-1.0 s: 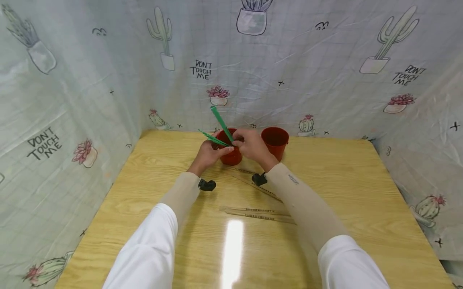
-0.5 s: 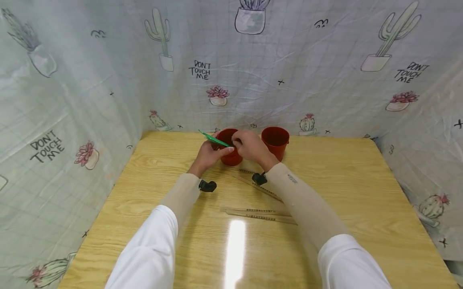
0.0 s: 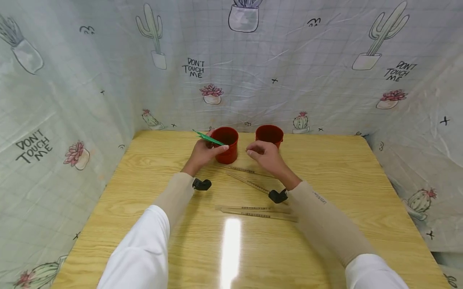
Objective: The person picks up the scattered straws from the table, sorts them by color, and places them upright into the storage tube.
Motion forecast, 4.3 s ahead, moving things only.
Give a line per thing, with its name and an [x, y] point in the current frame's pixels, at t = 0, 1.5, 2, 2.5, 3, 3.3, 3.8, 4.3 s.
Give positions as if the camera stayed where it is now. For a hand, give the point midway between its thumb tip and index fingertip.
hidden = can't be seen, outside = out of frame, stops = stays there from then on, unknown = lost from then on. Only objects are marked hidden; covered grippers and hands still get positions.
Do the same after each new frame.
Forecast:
brown paper-wrapped straw: [245, 170] [245, 170] [245, 170] [245, 170] [245, 170] [260, 175] [262, 179] [277, 172]
left hand: [222, 137] [243, 160] [255, 142] [264, 134] [264, 134] [264, 135] stops
right hand: [245, 151] [270, 170] [269, 172] [268, 174] [268, 176] [270, 179] [284, 186] [307, 180]

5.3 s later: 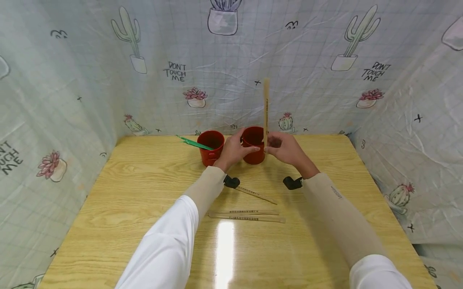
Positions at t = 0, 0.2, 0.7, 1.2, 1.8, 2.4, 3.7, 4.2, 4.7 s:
brown paper-wrapped straw: [266, 115] [263, 107] [251, 112] [251, 134] [249, 141] stops
brown paper-wrapped straw: [250, 193] [250, 193] [250, 193] [250, 193] [250, 193] [250, 193] [266, 169] [285, 126] [270, 107]
right hand: [264, 147] [260, 139] [250, 138] [250, 141] [264, 169] [265, 196] [284, 187] [277, 153] [260, 132]

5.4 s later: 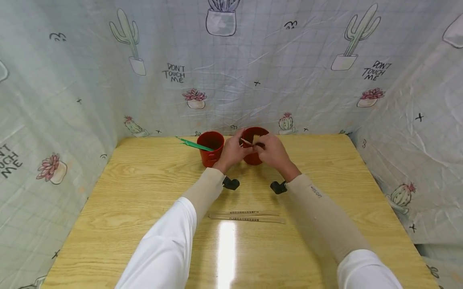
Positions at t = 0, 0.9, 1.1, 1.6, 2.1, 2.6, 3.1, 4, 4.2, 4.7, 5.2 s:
brown paper-wrapped straw: [245, 213] [245, 213] [245, 213] [245, 213] [245, 213] [248, 208] [262, 186] [270, 111] [269, 116] [257, 134] [261, 144]
right hand: [252, 146] [266, 162] [269, 175] [267, 204] [263, 211] [265, 212] [278, 203] [263, 140] [259, 138] [257, 144] [259, 148]

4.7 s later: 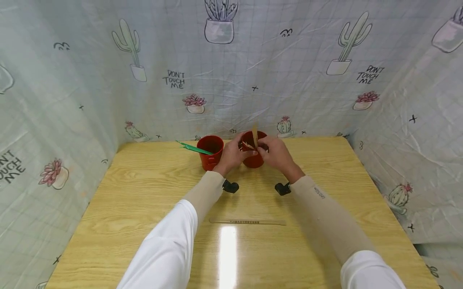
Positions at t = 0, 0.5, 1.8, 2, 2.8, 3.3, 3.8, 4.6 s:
brown paper-wrapped straw: [255, 137] [259, 147] stops
brown paper-wrapped straw: [247, 222] [247, 222] [247, 222] [247, 222] [257, 215] [278, 164] [282, 128] [271, 122]
right hand: [255, 147] [258, 150] [270, 218] [270, 219] [280, 219] [279, 189] [269, 155] [260, 144]

